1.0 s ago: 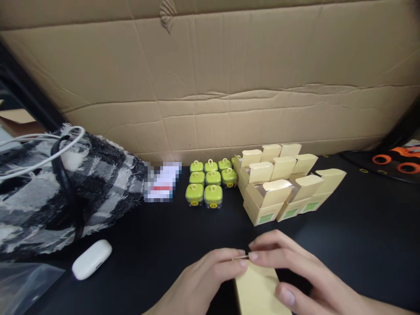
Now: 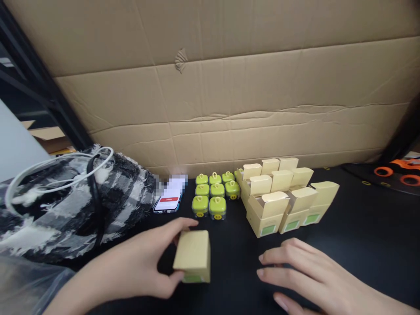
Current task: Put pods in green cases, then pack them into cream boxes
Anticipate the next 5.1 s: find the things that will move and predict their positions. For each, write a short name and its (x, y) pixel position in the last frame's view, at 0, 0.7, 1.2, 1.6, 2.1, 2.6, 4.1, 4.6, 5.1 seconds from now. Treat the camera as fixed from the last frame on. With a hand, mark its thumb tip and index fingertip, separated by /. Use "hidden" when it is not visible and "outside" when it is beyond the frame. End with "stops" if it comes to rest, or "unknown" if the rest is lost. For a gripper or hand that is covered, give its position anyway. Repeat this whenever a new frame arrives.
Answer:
cream box with green label: (193, 256) (168, 234) stops
cream box with green label: (266, 215) (270, 217) (263, 286) (259, 289) (256, 292) (253, 297) (252, 298) (254, 289) (255, 289)
left hand: (175, 272)/(197, 235) (204, 265)/(211, 220) (236, 309)/(253, 298) (250, 310)/(241, 303) (252, 313)/(241, 247) outside/(237, 248) (220, 298)/(215, 252) outside/(243, 289) outside/(227, 274)
right hand: (277, 291)/(259, 281) (289, 226)/(282, 220) outside/(274, 311) unknown

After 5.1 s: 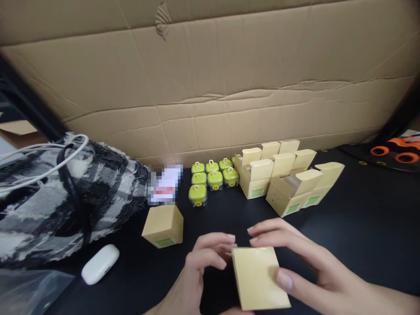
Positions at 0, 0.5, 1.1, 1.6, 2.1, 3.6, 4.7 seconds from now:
cream box with green label: (259, 278) (260, 279) (258, 279) (202, 221) (196, 220) (192, 220) (192, 220)
cream box with green label: (291, 194) (291, 194) (291, 194) (291, 194) (293, 198) (257, 272) (264, 294)
green-lidded case: (198, 195) (198, 195) (198, 195) (198, 195) (198, 195) (198, 195) (280, 259)
left hand: outside/(229, 267) outside/(244, 259) (239, 295)/(247, 257) (194, 224)/(204, 205) (195, 236)/(210, 210) (255, 306)/(242, 234) outside/(248, 249)
right hand: (272, 274)/(254, 250) (268, 272)/(250, 252) (271, 281)/(248, 257) (324, 181)/(309, 162) (314, 205)/(305, 199) (231, 198)/(215, 186) (291, 285)/(288, 240)

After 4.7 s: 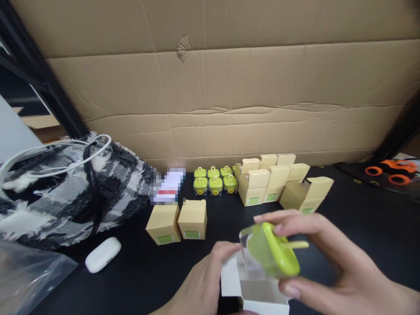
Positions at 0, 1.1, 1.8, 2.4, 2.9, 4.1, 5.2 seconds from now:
cream box with green label: (255, 289) (258, 281) (257, 275) (258, 277) (239, 231) (209, 218) (209, 218)
cream box with green label: (306, 196) (306, 196) (306, 196) (306, 196) (306, 196) (289, 227) (263, 278)
green-lidded case: (269, 252) (255, 274) hidden hidden hidden hidden hidden
left hand: outside/(243, 247) (216, 289)/(219, 254) outside/(240, 277) outside/(244, 254) (215, 258)/(215, 208) outside/(283, 268) (252, 308)/(254, 273)
right hand: (277, 277)/(276, 236) outside/(272, 265) (269, 278)/(251, 253) (263, 275)/(247, 251) (244, 243)/(231, 219) (302, 236)/(290, 219) (281, 309)/(288, 284)

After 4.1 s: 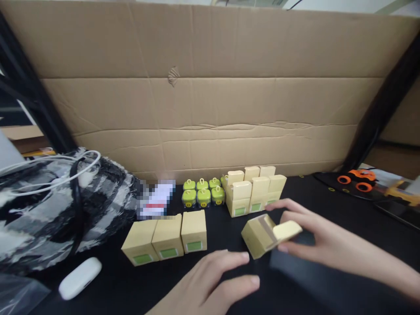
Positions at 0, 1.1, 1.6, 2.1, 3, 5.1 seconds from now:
cream box with green label: (266, 236) (244, 293) (239, 292) (240, 294) (239, 303) hidden
green-lidded case: (219, 195) (219, 195) hidden hidden (238, 289) hidden
left hand: outside/(256, 274) outside/(235, 284) (229, 309)/(226, 258) outside/(217, 246) outside/(217, 263) unknown
right hand: (278, 244)/(269, 229) outside/(264, 292) unknown

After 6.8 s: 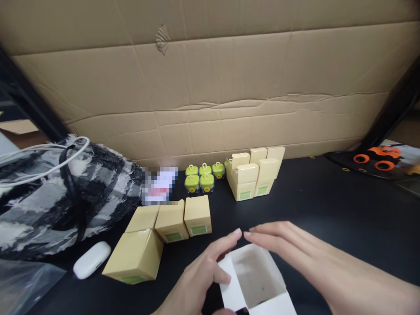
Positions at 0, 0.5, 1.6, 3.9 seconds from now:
cream box with green label: (255, 280) (247, 271) (247, 275) (248, 272)
left hand: outside/(231, 296) (234, 289)/(226, 269) outside/(219, 265) (217, 275)/(230, 260)
right hand: outside/(246, 246) (265, 280)/(252, 238) (201, 183)/(202, 176) (258, 262)/(241, 249)

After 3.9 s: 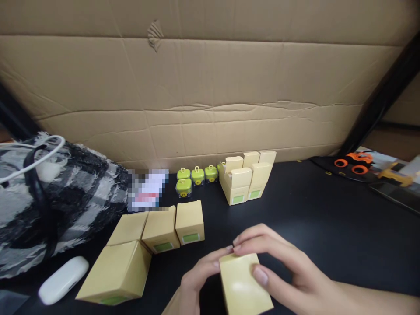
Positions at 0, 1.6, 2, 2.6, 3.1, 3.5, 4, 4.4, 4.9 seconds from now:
cream box with green label: (244, 283) (163, 283) (154, 265) stops
cream box with green label: (238, 186) (238, 186) (238, 186) (251, 275) (238, 300) (241, 308) (237, 287) (237, 285) (239, 294)
green-lidded case: (184, 187) (184, 187) (184, 187) (184, 187) (184, 187) (184, 187) (184, 187) (183, 188) (204, 189)
right hand: (254, 272)/(237, 259) outside/(175, 267) (143, 312)/(162, 238) (269, 268)/(275, 271) outside outside/(243, 292) (202, 190)/(198, 183) (179, 194)/(176, 185) (204, 208)/(214, 185)

